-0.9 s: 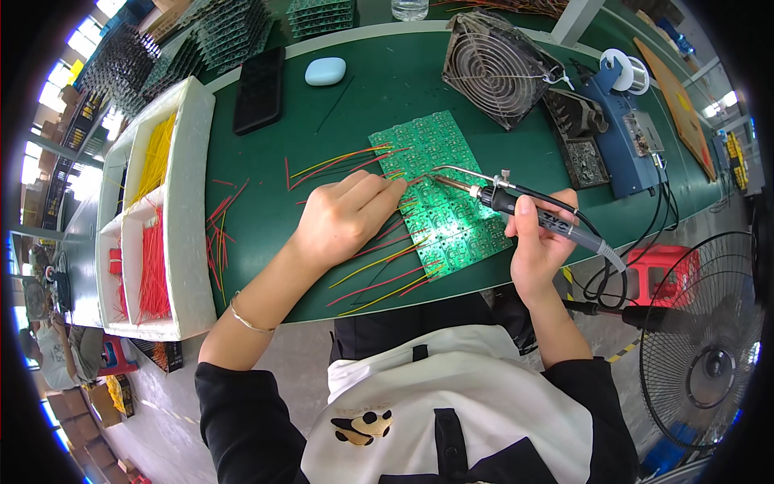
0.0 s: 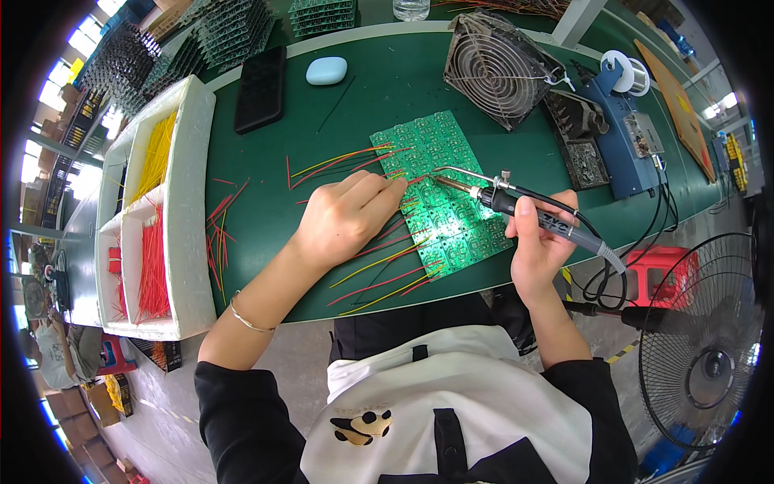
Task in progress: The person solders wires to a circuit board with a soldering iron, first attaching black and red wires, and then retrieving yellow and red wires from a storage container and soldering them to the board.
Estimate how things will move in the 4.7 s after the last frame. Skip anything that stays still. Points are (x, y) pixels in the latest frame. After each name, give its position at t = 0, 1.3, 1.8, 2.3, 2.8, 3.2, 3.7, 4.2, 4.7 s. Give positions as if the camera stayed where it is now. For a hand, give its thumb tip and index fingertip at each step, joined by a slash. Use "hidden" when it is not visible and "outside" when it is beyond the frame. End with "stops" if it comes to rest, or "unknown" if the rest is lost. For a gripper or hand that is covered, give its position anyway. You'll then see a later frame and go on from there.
soldering iron with solder feed tube: (520, 207) (522, 208) (545, 211) (537, 217) (516, 207) (515, 206) (515, 206) (527, 211) (537, 215)
red wire: (412, 180) (413, 181) (394, 177) (410, 178) (410, 181) (410, 181) (409, 180) (409, 181) (363, 186)
left hand: (389, 197)/(398, 184) (392, 198)/(399, 186) (371, 186)/(380, 176) (388, 189)/(400, 179) (386, 195)/(399, 184) (389, 194)/(398, 185) (389, 196)/(399, 184) (387, 196)/(399, 184) (359, 169)/(365, 161)
right hand: (515, 202)/(535, 210) (521, 202)/(537, 209) (561, 211)/(562, 214) (544, 212)/(551, 215) (520, 202)/(531, 207) (516, 201)/(531, 208) (519, 203)/(532, 210) (535, 204)/(545, 214) (549, 212)/(554, 223)

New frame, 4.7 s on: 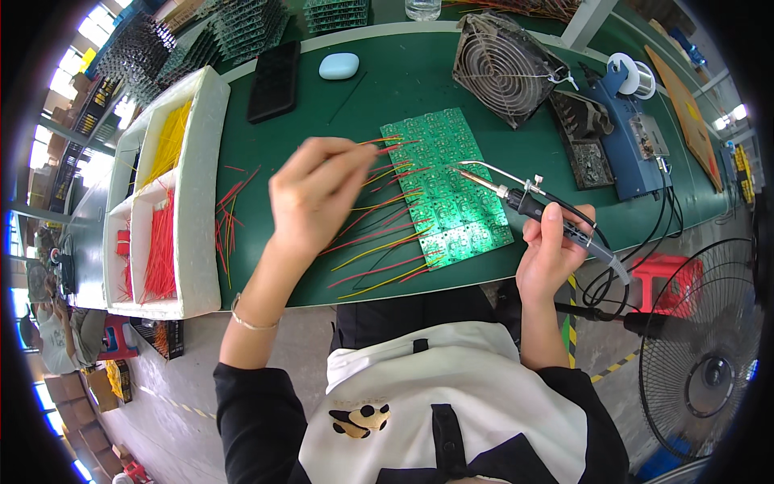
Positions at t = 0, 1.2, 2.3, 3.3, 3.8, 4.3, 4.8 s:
soldering iron with solder feed tube: (538, 209) (533, 225) (531, 226) (549, 227) (547, 249) (539, 254) (538, 254)
red wire: hidden (427, 200) hidden (372, 206) stops
left hand: (364, 159)/(370, 151) (403, 214)/(413, 203) unknown
right hand: (549, 206)/(555, 217) (542, 217)/(552, 233) (539, 217)/(551, 235) (562, 222)/(566, 229) (558, 241)/(566, 251) (549, 247)/(561, 256) (549, 248)/(558, 254)

